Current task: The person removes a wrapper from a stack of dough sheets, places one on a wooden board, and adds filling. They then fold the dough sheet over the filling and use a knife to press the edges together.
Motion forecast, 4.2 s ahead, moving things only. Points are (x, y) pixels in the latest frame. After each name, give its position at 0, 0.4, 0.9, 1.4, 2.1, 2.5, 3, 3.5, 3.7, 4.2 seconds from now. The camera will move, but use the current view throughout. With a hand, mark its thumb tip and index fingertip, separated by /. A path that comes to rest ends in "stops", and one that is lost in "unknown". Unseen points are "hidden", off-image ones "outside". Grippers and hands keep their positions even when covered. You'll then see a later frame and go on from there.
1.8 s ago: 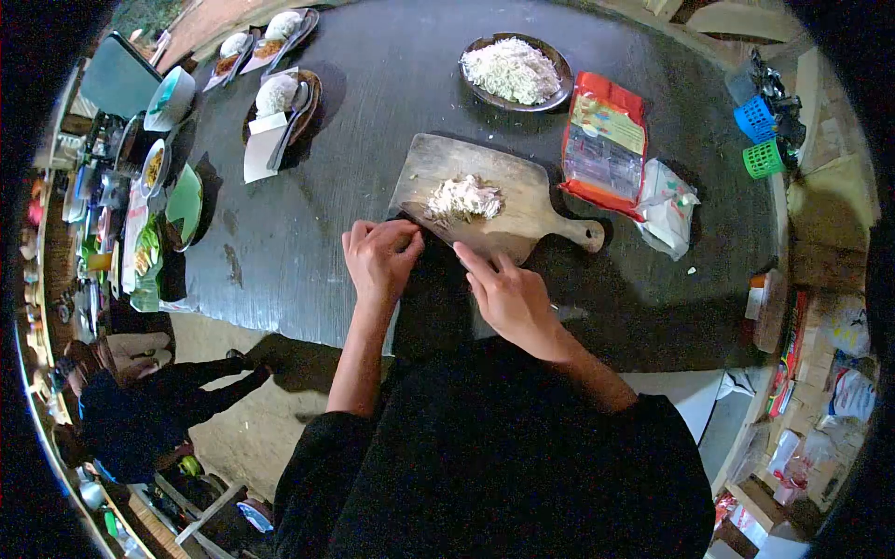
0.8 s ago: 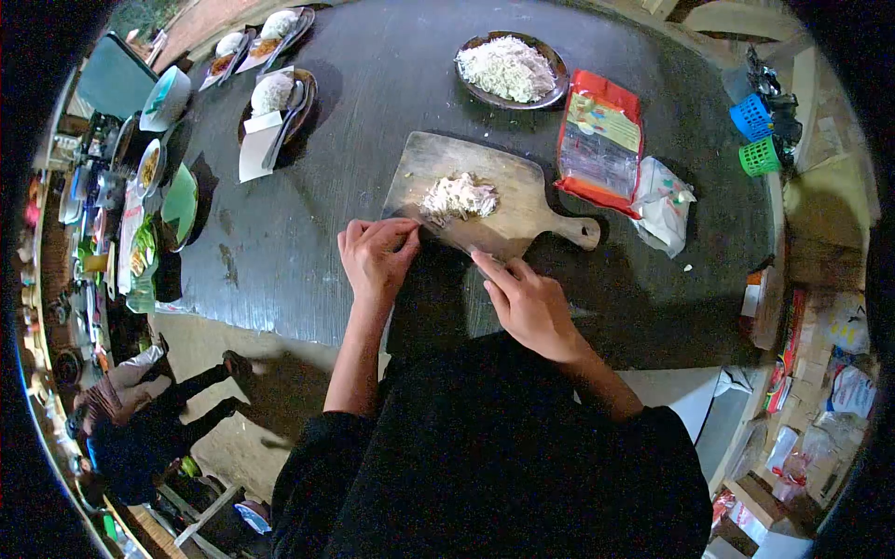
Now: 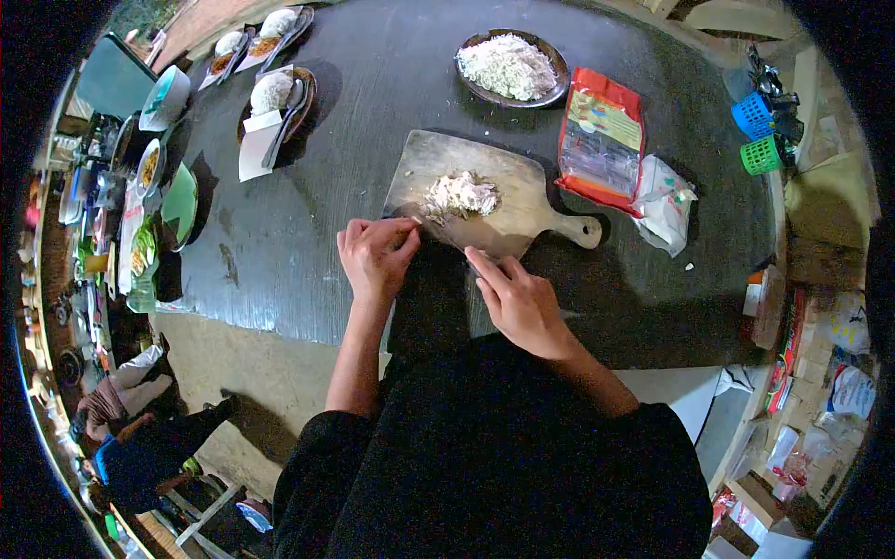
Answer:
small kitchen knife: (456, 243) (443, 242) (446, 247) (438, 237) (441, 242) (448, 245) (440, 234) (448, 246) (444, 240) (451, 245)

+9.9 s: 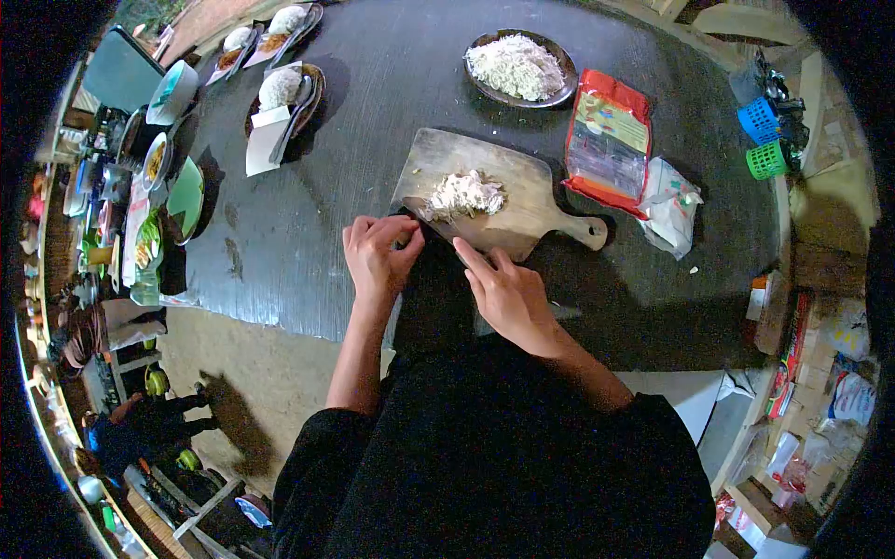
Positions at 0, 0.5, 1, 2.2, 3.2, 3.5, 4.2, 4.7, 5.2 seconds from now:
small kitchen knife: (443, 233) (449, 244) (468, 230) (467, 240) (467, 236) (473, 245) (476, 237) (464, 237) (471, 248)
left hand: (414, 232)/(411, 226) (414, 232)/(409, 225) (417, 231)/(415, 223) (432, 222)/(428, 215) stops
right hand: (469, 275)/(460, 236) (474, 288)/(464, 250) (487, 271)/(483, 235) (490, 286)/(479, 246) (488, 281)/(482, 240) (493, 286)/(487, 246) (495, 278)/(491, 239) (487, 285)/(479, 245) (491, 290)/(483, 251)

